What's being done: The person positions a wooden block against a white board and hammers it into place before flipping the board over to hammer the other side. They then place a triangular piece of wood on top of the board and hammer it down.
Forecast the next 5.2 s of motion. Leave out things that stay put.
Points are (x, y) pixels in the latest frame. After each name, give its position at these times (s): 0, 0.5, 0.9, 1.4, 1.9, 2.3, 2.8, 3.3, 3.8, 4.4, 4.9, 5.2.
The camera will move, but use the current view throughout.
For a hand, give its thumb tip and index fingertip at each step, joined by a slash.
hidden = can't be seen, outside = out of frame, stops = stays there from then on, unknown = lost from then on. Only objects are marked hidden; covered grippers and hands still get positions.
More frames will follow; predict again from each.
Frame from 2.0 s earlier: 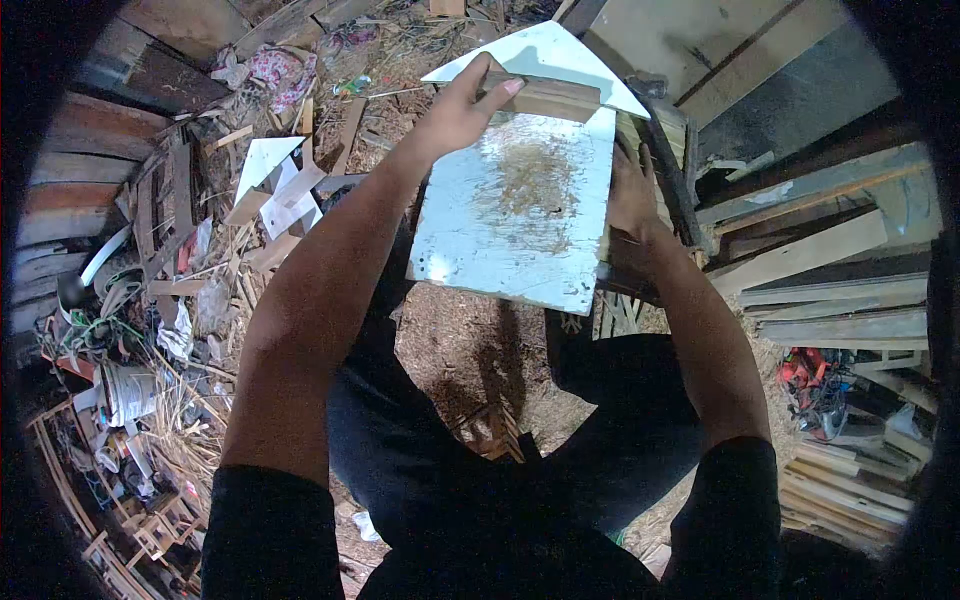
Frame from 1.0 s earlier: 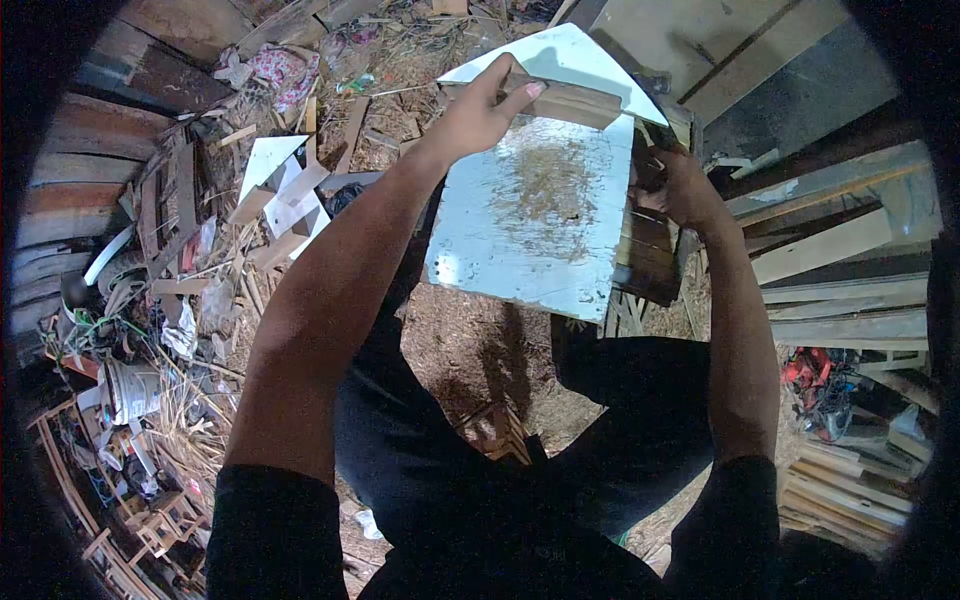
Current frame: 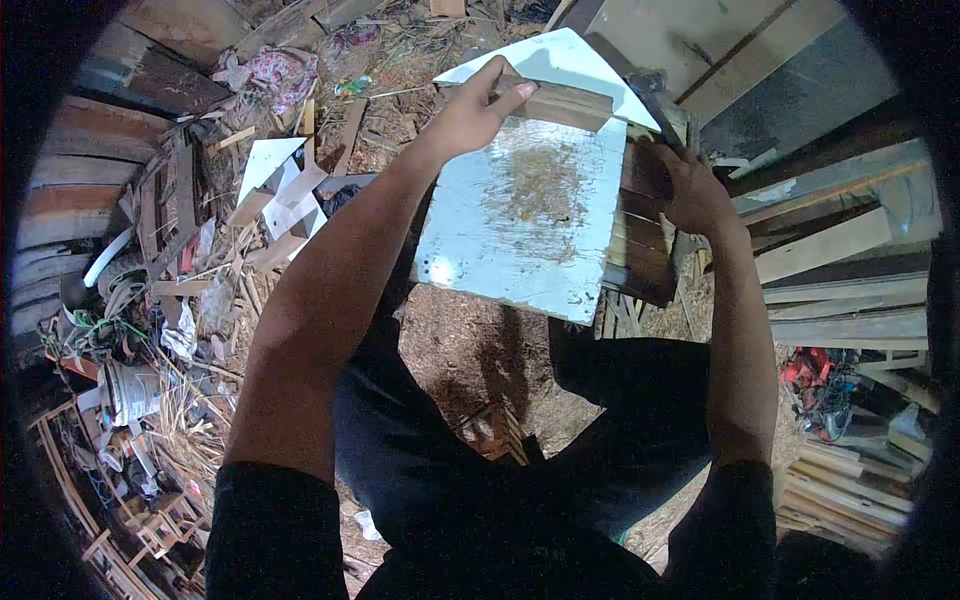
brown wooden block: (555, 103) (553, 105) (551, 103) (544, 101) (531, 96) stops
short flat wooden offcut: (642, 172) (642, 172) (652, 177) (662, 183) (673, 171) (678, 172) (684, 165) stops
left hand: (531, 88)/(519, 75) (529, 91)/(517, 79) (529, 106)/(512, 82) (522, 107)/(507, 82) (509, 107)/(496, 81) (507, 111)/(493, 85) (507, 110)/(493, 85) (509, 108)/(498, 82) (504, 112)/(496, 81) (508, 112)/(493, 77) (506, 88)/(500, 75) (492, 80)/(491, 83)
right hand: (665, 199)/(655, 144) (683, 164)/(692, 134) (682, 145)/(703, 134) (602, 193)/(599, 176) (606, 168)/(609, 154) (605, 166)/(612, 151) (575, 98)/(581, 55) (574, 106)/(575, 75) (573, 107)/(576, 76) (569, 104)/(575, 69) (572, 92)/(581, 78) (577, 73)/(578, 71)

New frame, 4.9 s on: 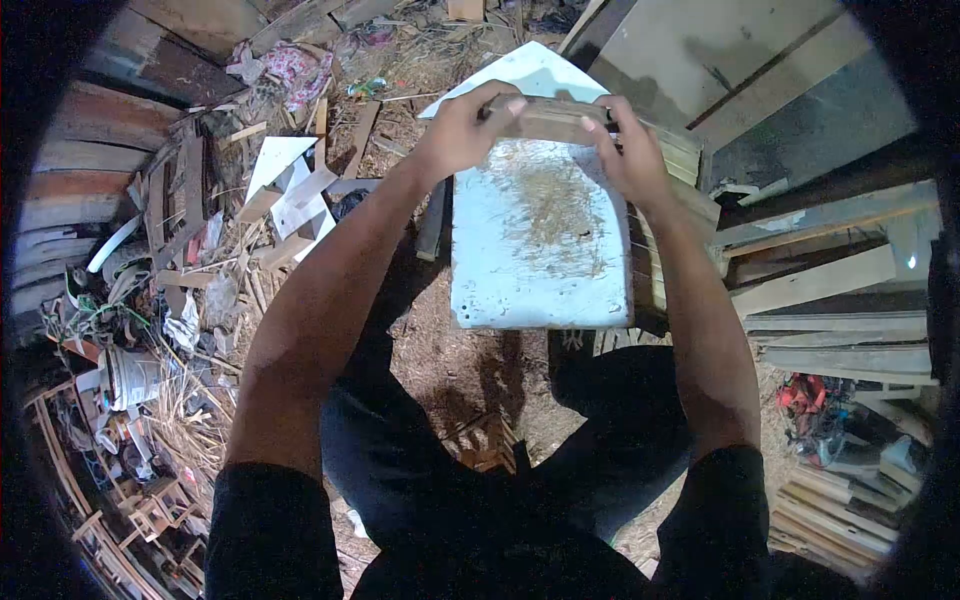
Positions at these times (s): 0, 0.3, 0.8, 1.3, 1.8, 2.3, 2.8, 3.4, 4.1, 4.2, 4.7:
left hand: (520, 111)/(515, 96) (506, 101)/(505, 102) (523, 99)/(517, 103) (523, 104)/(501, 110) (518, 101)/(502, 105) (523, 105)/(512, 100) (527, 114)/(526, 100) (531, 114)/(528, 96) (532, 115)/(520, 107) (531, 111)/(522, 102) (530, 102)/(524, 92)
right hand: (587, 119)/(597, 103) (593, 100)/(594, 95) (594, 104)/(589, 113) (590, 104)/(584, 114) (592, 93)/(586, 100) (592, 98)/(589, 110) (606, 101)/(598, 116) (600, 110)/(596, 94) (586, 117)/(584, 104) (587, 114)/(585, 98) (590, 102)/(587, 88)

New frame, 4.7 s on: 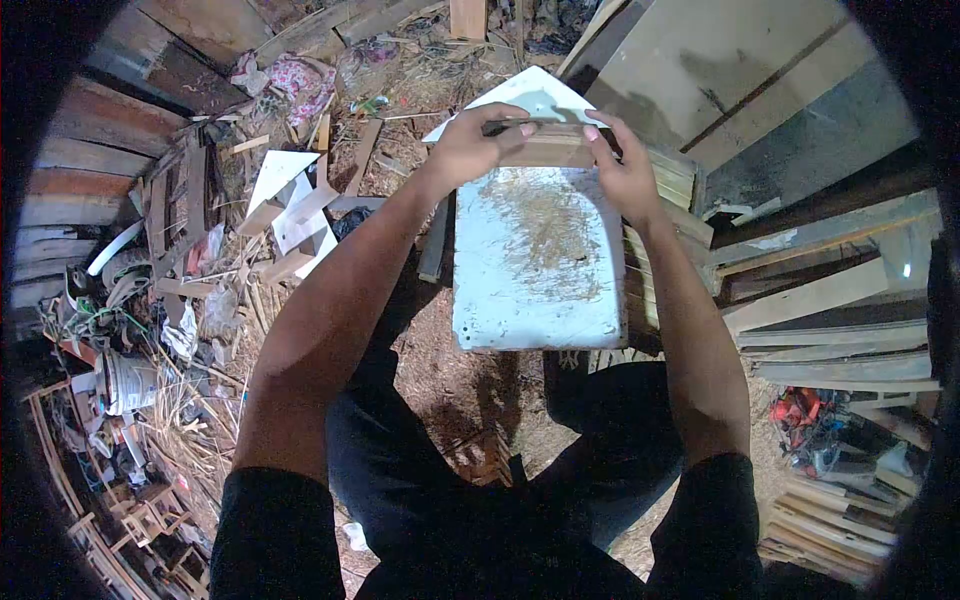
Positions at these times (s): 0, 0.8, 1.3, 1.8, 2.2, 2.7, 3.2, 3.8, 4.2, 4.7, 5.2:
ball-peen hammer: hidden hidden (525, 98) (525, 98) (525, 98) (532, 122) (499, 115) (439, 74) (402, 67) (411, 73) (535, 95)
left hand: (531, 131)/(525, 120) (442, 99)/(432, 94) (399, 120)/(393, 117) (452, 90)/(446, 81) (490, 97)/(495, 89) (510, 123)/(529, 117) (498, 124)/(498, 118) (425, 85)/(417, 90) (387, 83)/(376, 95) (402, 95)/(385, 107) (522, 116)/(506, 107)
right hand: (589, 131)/(586, 116) (640, 107)/(636, 105) (616, 83)/(625, 80) (579, 97)/(581, 101) (562, 113)/(563, 105) (563, 116)/(569, 115) (571, 95)/(574, 101) (605, 58)/(605, 63) (690, 12)/(686, 6) (658, 116)/(641, 112) (545, 85)/(543, 94)

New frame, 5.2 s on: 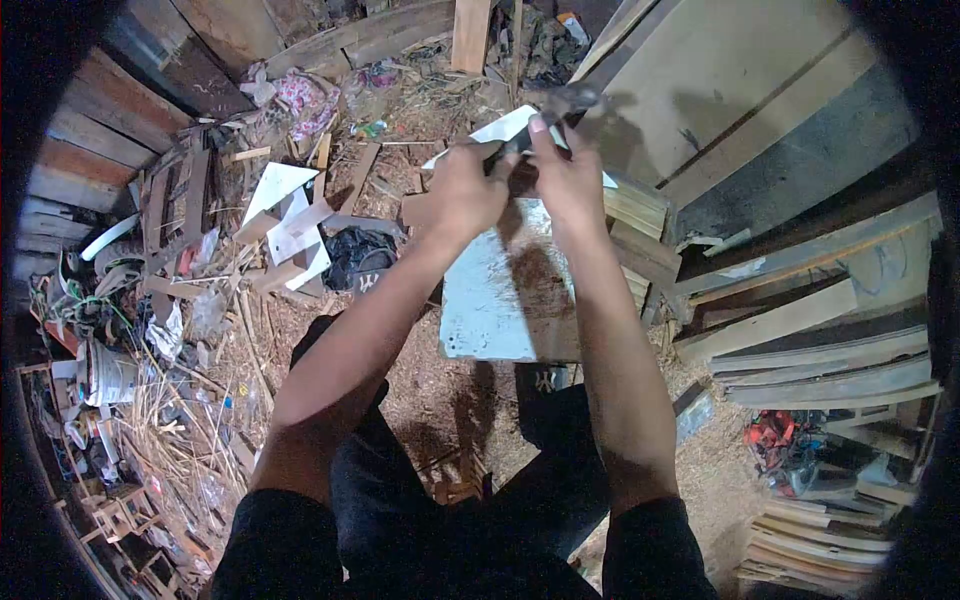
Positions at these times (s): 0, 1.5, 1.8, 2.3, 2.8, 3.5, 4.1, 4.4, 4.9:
ball-peen hammer: (525, 136) (614, 226) (613, 225) (615, 225) (616, 222) (587, 199) (586, 198) (592, 207) (589, 228)
left hand: (512, 153)/(499, 145) (488, 184)/(484, 155) (490, 185)/(483, 157) (491, 184)/(484, 158) (497, 181)/(486, 156) (519, 181)/(513, 163) (523, 205)/(527, 169) (501, 184)/(505, 151) (501, 186)/(507, 154)
right hand: (534, 128)/(532, 134) (611, 202)/(613, 169) (607, 200)/(611, 168) (609, 202)/(612, 168) (605, 201)/(612, 169) (576, 178)/(579, 152) (573, 181)/(576, 153) (580, 191)/(587, 160) (579, 216)/(581, 180)

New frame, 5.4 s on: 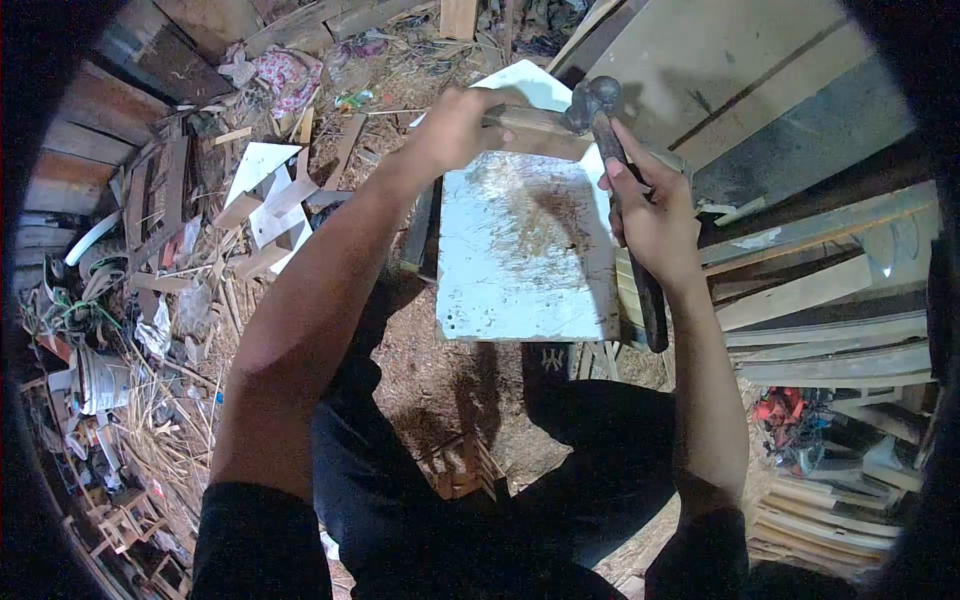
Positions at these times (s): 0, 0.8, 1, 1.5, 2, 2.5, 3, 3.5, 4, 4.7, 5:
ball-peen hammer: (622, 186) (617, 187) (627, 174) (607, 186) (609, 181) (617, 181) (627, 181) (613, 177) (624, 162) (622, 170) (622, 178)
left hand: (511, 139)/(519, 100) (513, 140)/(519, 104) (505, 142)/(508, 107) stops

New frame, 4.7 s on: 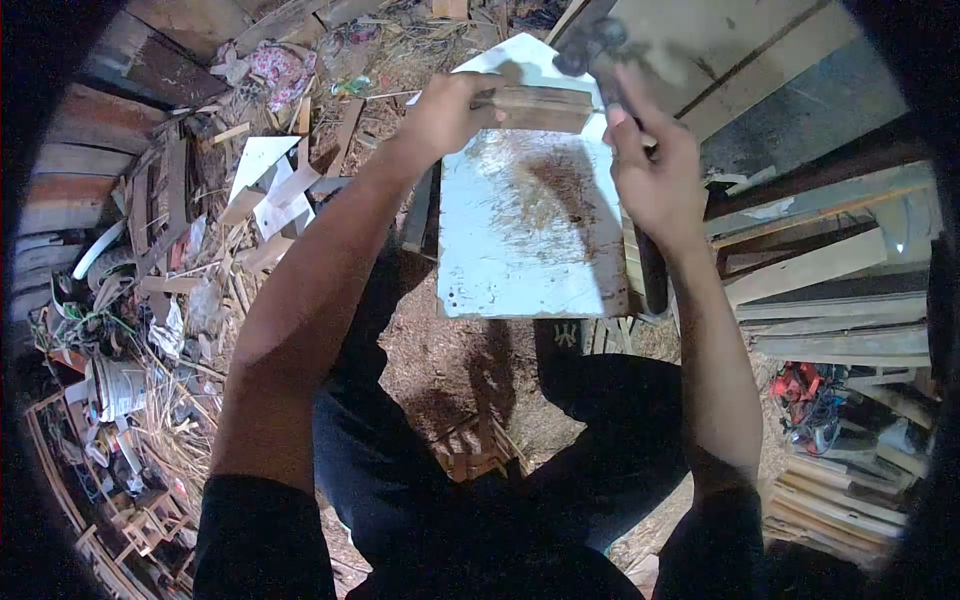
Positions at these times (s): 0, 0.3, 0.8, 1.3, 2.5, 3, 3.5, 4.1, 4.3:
white house-shaped board: (528, 184) (528, 184) (528, 184) (529, 183) (528, 182) (528, 180) (529, 170) (564, 65) (581, 51)
brown wooden block: (535, 109) (535, 109) (535, 108) (533, 107) (529, 107) (529, 105) (536, 93) (577, 36) (600, 41)
ball-peen hammer: (624, 138) (624, 146) (679, 155) (661, 146) (648, 128) (648, 128) (648, 128) hidden hidden
left hand: (505, 118)/(501, 84) (511, 114)/(504, 86) (510, 86)/(486, 92) (501, 84)/(466, 102) (491, 79)/(441, 89) (496, 78)/(452, 88) (486, 67)/(468, 86) (473, 13)/(474, 11) (481, 10)/outside
right hand: (611, 119)/(612, 85) (618, 124)/(617, 90) (668, 130)/(678, 106) (649, 143)/(659, 120) (601, 142)/(610, 142) (596, 149)/(604, 145) (598, 139)/(603, 142) (663, 97)/(673, 74) (689, 105)/(701, 79)

